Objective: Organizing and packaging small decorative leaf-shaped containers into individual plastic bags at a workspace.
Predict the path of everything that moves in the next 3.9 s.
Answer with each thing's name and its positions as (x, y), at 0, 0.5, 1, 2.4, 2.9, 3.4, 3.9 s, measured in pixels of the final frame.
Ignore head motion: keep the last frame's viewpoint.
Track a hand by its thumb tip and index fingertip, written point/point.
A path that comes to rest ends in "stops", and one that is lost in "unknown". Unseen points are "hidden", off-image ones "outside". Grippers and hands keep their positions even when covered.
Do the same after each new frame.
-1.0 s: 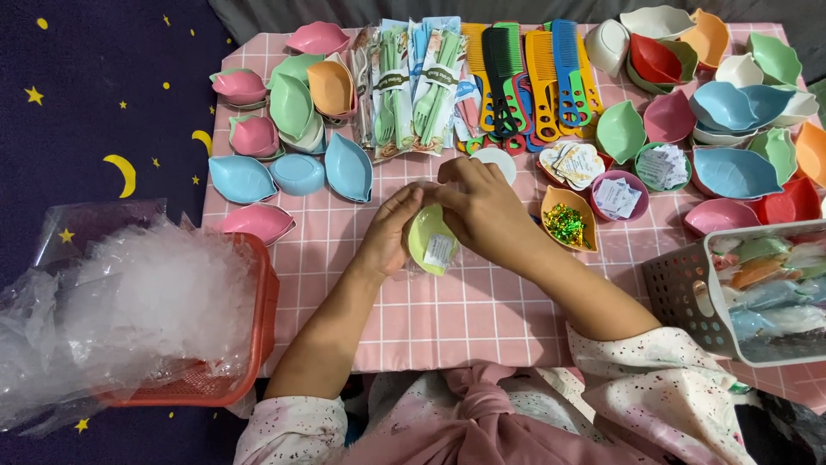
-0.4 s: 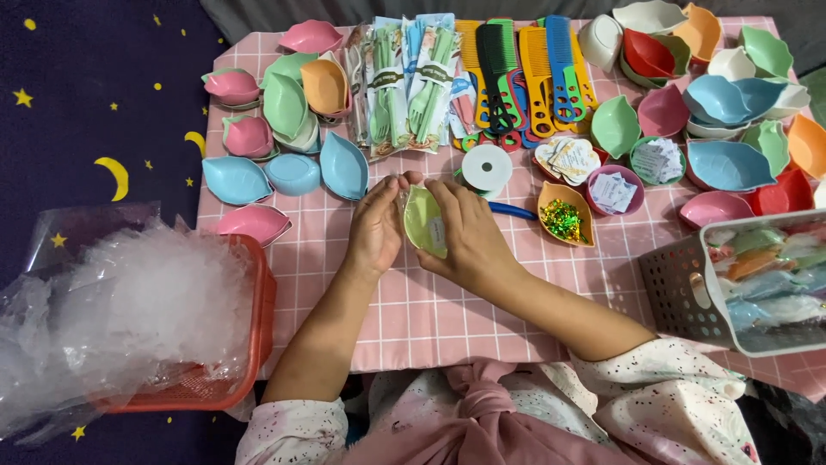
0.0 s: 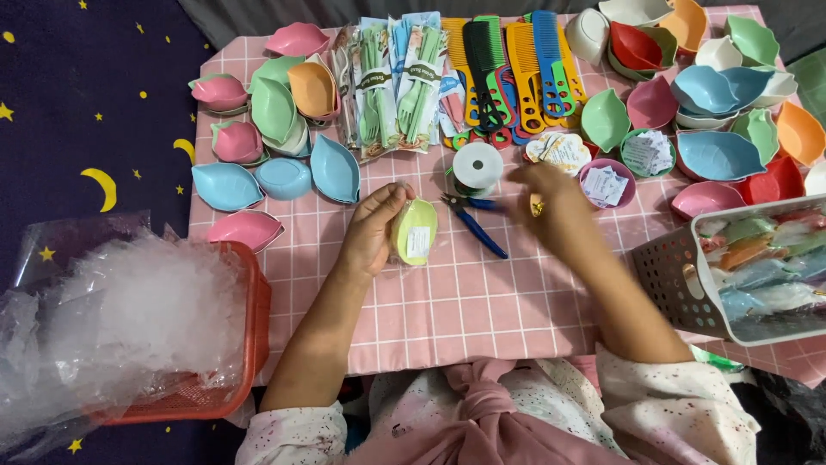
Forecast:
yellow-green leaf dish in clear plastic bag: (416, 231) (431, 222) (455, 227) (441, 187) (449, 226) (447, 223) (447, 216)
small metallic twist tie: hidden hidden (548, 181) (422, 192) stops
left hand: (400, 189)/(409, 195) (397, 187)/(405, 191) (413, 198)/(420, 201) (421, 194)/(427, 186) (415, 194)/(420, 190) stops
right hand: (501, 212)/(506, 181) (536, 208)/(553, 202) (546, 191)/(545, 184) (426, 199)/(428, 195) (426, 195)/(424, 193) (425, 192)/(421, 186) (430, 185)/(426, 181)

